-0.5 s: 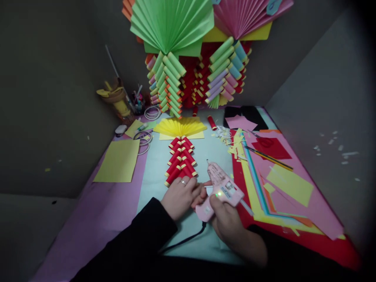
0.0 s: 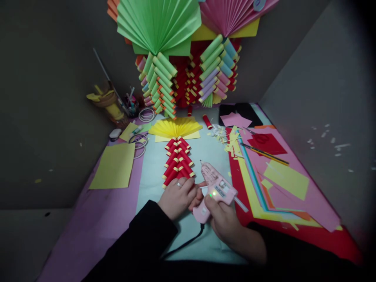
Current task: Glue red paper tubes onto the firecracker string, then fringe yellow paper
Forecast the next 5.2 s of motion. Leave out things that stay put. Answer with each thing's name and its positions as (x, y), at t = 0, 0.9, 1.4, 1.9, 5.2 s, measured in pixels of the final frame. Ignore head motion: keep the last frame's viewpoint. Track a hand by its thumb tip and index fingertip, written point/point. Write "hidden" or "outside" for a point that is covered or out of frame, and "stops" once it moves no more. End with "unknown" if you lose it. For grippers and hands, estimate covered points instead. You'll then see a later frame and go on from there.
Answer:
pink hot glue gun: hidden (204, 190) (198, 187) (200, 188) (214, 191)
left hand: (195, 193)/(195, 188) (166, 183)/(169, 178) (161, 181)/(160, 176) (162, 181)/(162, 175) (193, 189)/(194, 180)

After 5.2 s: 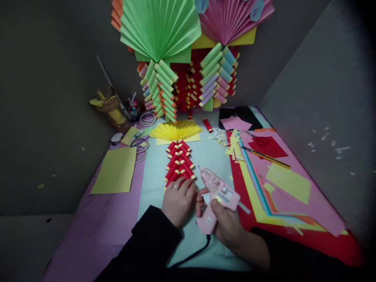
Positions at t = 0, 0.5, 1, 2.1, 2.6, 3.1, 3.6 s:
pink hot glue gun: (217, 195) (216, 195) (218, 193) (211, 186) stops
left hand: (196, 193)/(197, 184) (194, 191)/(195, 182) (176, 184)/(181, 177) (170, 189)/(178, 173) (171, 189)/(178, 172) (171, 189)/(178, 173) (172, 189)/(173, 175)
right hand: (209, 198)/(198, 205) (209, 199)/(198, 203) (211, 196)/(203, 192) (206, 183)/(203, 184) (207, 182)/(202, 184) (206, 181)/(203, 182) (208, 184)/(203, 186)

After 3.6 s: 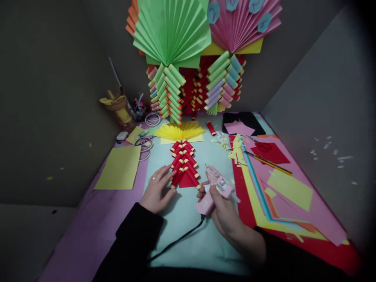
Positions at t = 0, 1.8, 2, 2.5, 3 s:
red paper tube with yellow ends: (194, 117) (203, 146) (187, 180) (184, 191) (186, 191)
left hand: (174, 188)/(176, 175) (194, 150)/(191, 148) (183, 186)/(178, 182) (182, 203)/(179, 197) (186, 205)/(183, 195)
right hand: (211, 184)/(206, 187) (217, 185)/(209, 177) (218, 183)/(210, 179) (216, 185)/(209, 184) (215, 185)/(209, 186)

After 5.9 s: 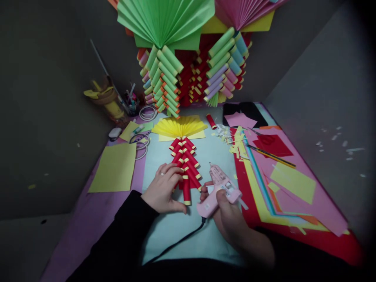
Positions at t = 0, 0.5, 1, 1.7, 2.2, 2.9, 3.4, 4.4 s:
pink hot glue gun: (220, 192) (218, 191) (218, 189) (218, 189) (217, 190) (217, 190) (218, 190) (214, 186)
left hand: (189, 213)/(184, 182) (191, 213)/(186, 184) (191, 211)/(189, 180) (189, 211)/(188, 177) (190, 209)/(187, 175) (191, 205)/(186, 171) (154, 163)/(156, 162) (168, 171)/(170, 171)
right hand: (216, 186)/(209, 184) (215, 185)/(208, 184) (215, 185)/(209, 183) (215, 185)/(209, 183) (216, 186)/(208, 183) (214, 186)/(207, 185) (218, 187)/(210, 182) (216, 181)/(210, 173)

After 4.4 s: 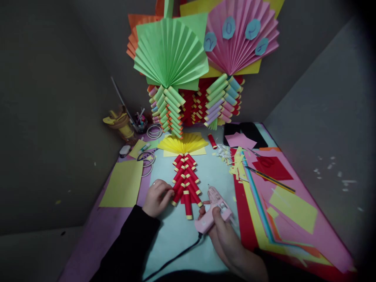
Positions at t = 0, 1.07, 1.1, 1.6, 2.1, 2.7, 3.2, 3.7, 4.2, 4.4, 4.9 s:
pink hot glue gun: (214, 209) (215, 212) (215, 213) (215, 218) (215, 217) (215, 213) (217, 215) (215, 213) (215, 213) (218, 213) (215, 216)
red paper tube with yellow ends: (212, 141) (212, 141) (212, 141) (212, 141) (212, 141) (213, 140) (205, 152) (186, 213) (187, 211) stops
left hand: (172, 191)/(173, 192) (178, 201)/(174, 193) (179, 203)/(174, 195) (187, 209)/(186, 191) (210, 153)/(209, 145) (218, 147)/(213, 131) (206, 162)/(204, 136) (183, 229)/(185, 193) (186, 228)/(188, 193) (187, 228)/(188, 193) (186, 225)/(188, 193)
right hand: (214, 204)/(211, 194) (214, 208)/(209, 204) (214, 208)/(209, 205) (214, 210)/(209, 207) (217, 213)/(206, 212) (216, 210)/(204, 211) (218, 210)/(208, 204) (215, 208)/(210, 199) (216, 208)/(210, 197) (216, 211)/(210, 200) (214, 212)/(208, 203)

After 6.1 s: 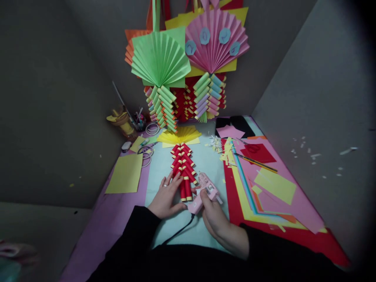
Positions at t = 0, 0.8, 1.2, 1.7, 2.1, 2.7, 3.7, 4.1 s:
left hand: (186, 206)/(183, 178) (190, 204)/(188, 174) (191, 206)/(189, 179) (184, 209)/(184, 183) (188, 198)/(186, 172) (188, 195)/(187, 176) (192, 194)/(186, 174) (192, 194)/(185, 174)

